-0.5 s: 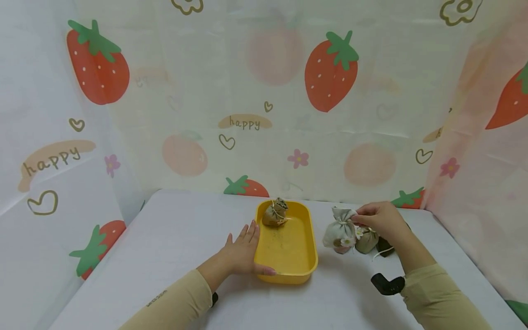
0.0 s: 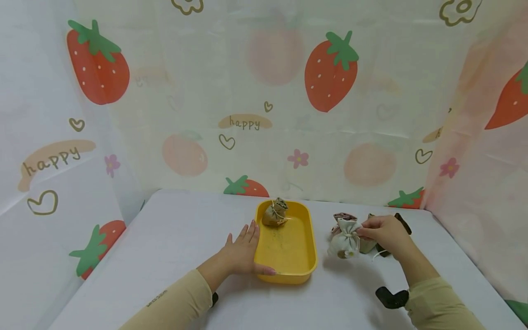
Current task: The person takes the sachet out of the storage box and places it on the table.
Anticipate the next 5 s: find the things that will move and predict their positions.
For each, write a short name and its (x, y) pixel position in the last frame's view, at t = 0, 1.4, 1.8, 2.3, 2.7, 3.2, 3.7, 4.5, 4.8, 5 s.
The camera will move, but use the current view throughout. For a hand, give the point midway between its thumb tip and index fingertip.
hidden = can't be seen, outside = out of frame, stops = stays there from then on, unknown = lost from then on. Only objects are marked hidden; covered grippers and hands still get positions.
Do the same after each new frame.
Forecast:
right hand: (347, 227) (348, 221) (343, 214) (327, 205) (309, 200) (291, 196) (286, 195) (281, 202) (277, 204) (277, 205)

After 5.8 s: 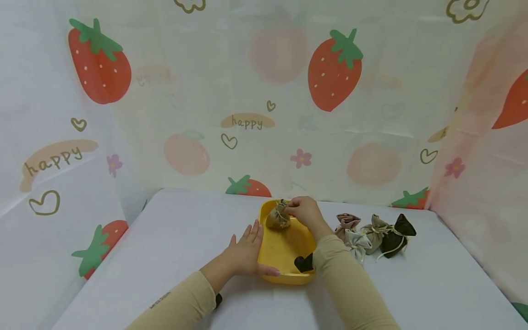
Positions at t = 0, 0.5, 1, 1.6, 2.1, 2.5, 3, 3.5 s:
tan burlap sachet: (279, 215) (280, 221) (285, 209) (293, 208) (314, 214) (340, 219) (382, 228) (392, 237)
right hand: (282, 208) (282, 206) (288, 196) (298, 194) (319, 199) (347, 203) (386, 213) (395, 223)

